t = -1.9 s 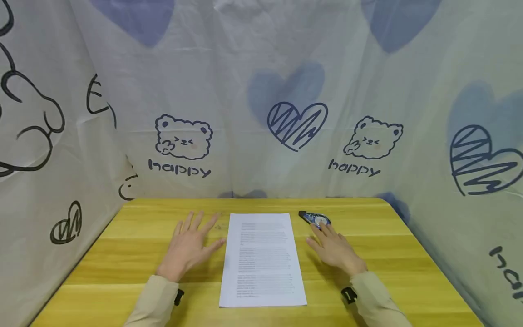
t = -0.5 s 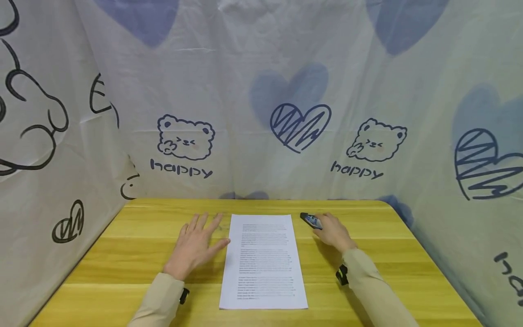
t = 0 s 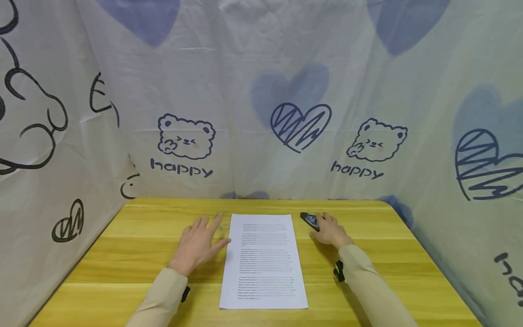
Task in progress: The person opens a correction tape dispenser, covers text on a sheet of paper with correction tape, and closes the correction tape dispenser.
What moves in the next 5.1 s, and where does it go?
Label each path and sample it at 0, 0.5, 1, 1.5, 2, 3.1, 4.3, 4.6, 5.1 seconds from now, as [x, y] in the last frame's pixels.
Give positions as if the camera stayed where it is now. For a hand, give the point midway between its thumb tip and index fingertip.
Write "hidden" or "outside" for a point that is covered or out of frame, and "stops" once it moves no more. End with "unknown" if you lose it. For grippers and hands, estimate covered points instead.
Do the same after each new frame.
blue correction tape dispenser: [313, 221] [312, 220] [313, 222] [312, 224] [301, 223] [269, 239] stops
small black dispenser cap: [304, 215] [304, 215] [305, 216] [302, 217] [289, 217] [254, 234] stops
left hand: [227, 222] [226, 223] [227, 224] [234, 229] [239, 234] [255, 227] [260, 234] stops
right hand: [309, 218] [309, 217] [310, 219] [309, 221] [297, 223] [266, 236] [259, 239] stops

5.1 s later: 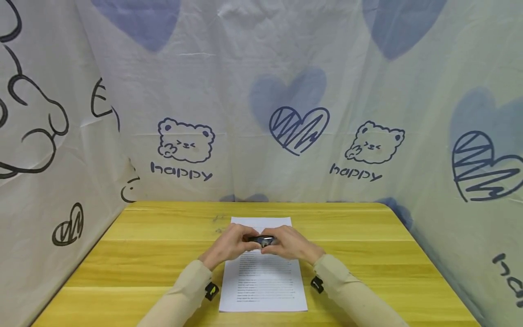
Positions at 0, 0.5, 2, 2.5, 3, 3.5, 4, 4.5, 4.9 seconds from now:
blue correction tape dispenser: [266, 241] [267, 242] [277, 237] [275, 232] [272, 229] [270, 225] [267, 224] stops
small black dispenser cap: [251, 239] [251, 240] [239, 236] [233, 235] [233, 230] hidden hidden hidden hidden
left hand: [260, 239] [260, 241] [249, 233] [241, 232] [242, 227] [243, 230] [241, 232] [241, 239] [241, 240]
right hand: [259, 243] [258, 244] [270, 236] [270, 232] [268, 227] [266, 224] [264, 221] stops

